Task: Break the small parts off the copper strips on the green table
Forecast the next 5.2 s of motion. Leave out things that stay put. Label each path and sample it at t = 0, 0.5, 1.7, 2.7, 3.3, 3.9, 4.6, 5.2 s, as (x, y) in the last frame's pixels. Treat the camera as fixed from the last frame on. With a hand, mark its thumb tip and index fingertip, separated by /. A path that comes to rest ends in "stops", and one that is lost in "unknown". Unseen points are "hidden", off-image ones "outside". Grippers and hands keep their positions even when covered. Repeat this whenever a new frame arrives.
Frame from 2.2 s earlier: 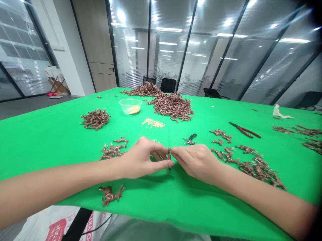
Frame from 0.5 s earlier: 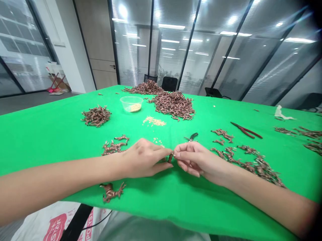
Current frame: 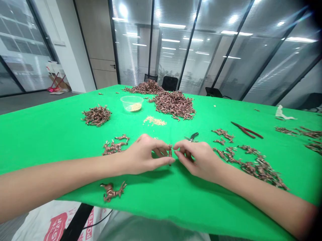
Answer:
copper-brown deer figurine: (170, 153) (171, 154) (173, 158) (173, 160) (172, 160) (173, 153) (169, 147) (173, 148)
left hand: (174, 163)/(172, 158) (176, 163)/(174, 161) (170, 164)/(177, 158) (166, 163)/(178, 160) (166, 164)/(171, 159) (167, 159)/(175, 154) (174, 156)/(172, 149) (176, 164)/(174, 152)
right hand: (177, 154)/(174, 153) (178, 155)/(174, 157) (173, 157)/(177, 160) (172, 158)/(175, 161) (170, 158)/(174, 162) (173, 151)/(175, 160) (171, 155)/(176, 157) (170, 153)/(176, 156)

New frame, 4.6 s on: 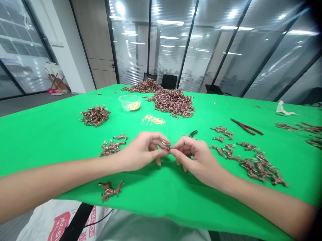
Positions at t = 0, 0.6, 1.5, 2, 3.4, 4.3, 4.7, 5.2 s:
copper-brown deer figurine: (167, 145) (170, 147) (170, 149) (171, 149) (171, 148) (170, 151) (172, 157) (171, 152)
left hand: (172, 154)/(170, 148) (173, 162)/(172, 151) (174, 161)/(171, 151) (174, 160)/(170, 153) (175, 158)/(171, 152) (171, 160)/(172, 154) (167, 162)/(172, 160) (174, 163)/(171, 155)
right hand: (169, 153)/(174, 155) (168, 152)/(174, 154) (177, 152)/(173, 153) (177, 152)/(177, 153) (178, 150)/(176, 151) (170, 153)/(175, 157) (173, 161)/(181, 167) (181, 151)/(177, 152)

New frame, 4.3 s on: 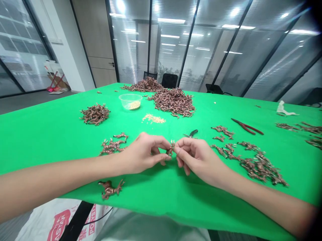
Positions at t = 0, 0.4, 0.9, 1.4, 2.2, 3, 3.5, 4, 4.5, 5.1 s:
left hand: (172, 159)/(172, 153) (168, 161)/(173, 159) (175, 163)/(172, 154) (176, 164)/(171, 155) (174, 168)/(173, 162) (176, 161)/(173, 154) (176, 162)/(174, 155) (176, 160)/(174, 153) (176, 160)/(172, 153) (169, 156)/(169, 150)
right hand: (171, 153)/(176, 157) (173, 161)/(182, 166) (182, 151)/(177, 151) (179, 152)/(179, 157) (177, 157)/(180, 163) (177, 150)/(175, 150) (179, 148)/(177, 151) (180, 147)/(177, 149) (178, 147)/(176, 150) (172, 148)/(176, 155)

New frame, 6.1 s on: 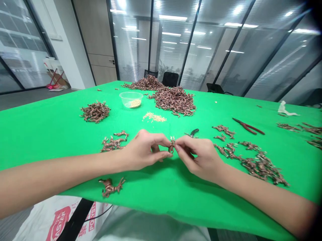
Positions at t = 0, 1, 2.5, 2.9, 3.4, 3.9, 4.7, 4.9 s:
copper-brown deer figurine: (172, 146) (172, 146) (169, 145) (165, 138) (165, 137) (164, 135) (167, 138) (167, 138)
small black-handled pliers: (194, 133) (194, 133) (194, 133) (193, 137) (192, 135) (190, 140) (182, 141) (181, 142)
left hand: (170, 157)/(171, 150) (169, 153)/(170, 148) (171, 155)/(171, 147) (173, 149)/(165, 142) (174, 148)/(165, 142) (171, 144)/(167, 138) (172, 147)/(172, 141) (173, 147)/(174, 141)
right hand: (177, 149)/(175, 152) (174, 146)/(176, 154) (178, 147)/(178, 145) (188, 144)/(192, 131) (187, 140)/(190, 132) (186, 143)/(189, 137) (177, 143)/(187, 154) (177, 142)/(187, 153)

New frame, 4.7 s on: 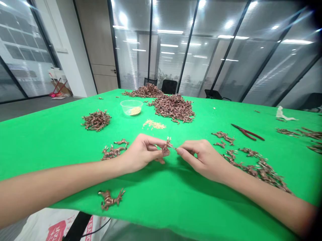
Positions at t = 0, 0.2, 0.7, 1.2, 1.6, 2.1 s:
copper-brown deer figurine: (167, 146) (167, 146) (167, 147) (162, 139) (118, 100) hidden
small black-handled pliers: (181, 150) (181, 150) (181, 150) (181, 146) (188, 145) (187, 146)
left hand: (172, 155)/(172, 149) (173, 156)/(174, 149) (173, 156)/(174, 150) (169, 149)/(166, 144) (123, 103)/(123, 101) (100, 112)/(98, 110)
right hand: (177, 151)/(187, 162) (177, 151)/(187, 162) (177, 151)/(191, 164) (178, 148)/(186, 155) (183, 148)/(190, 147) (184, 150)/(188, 148)

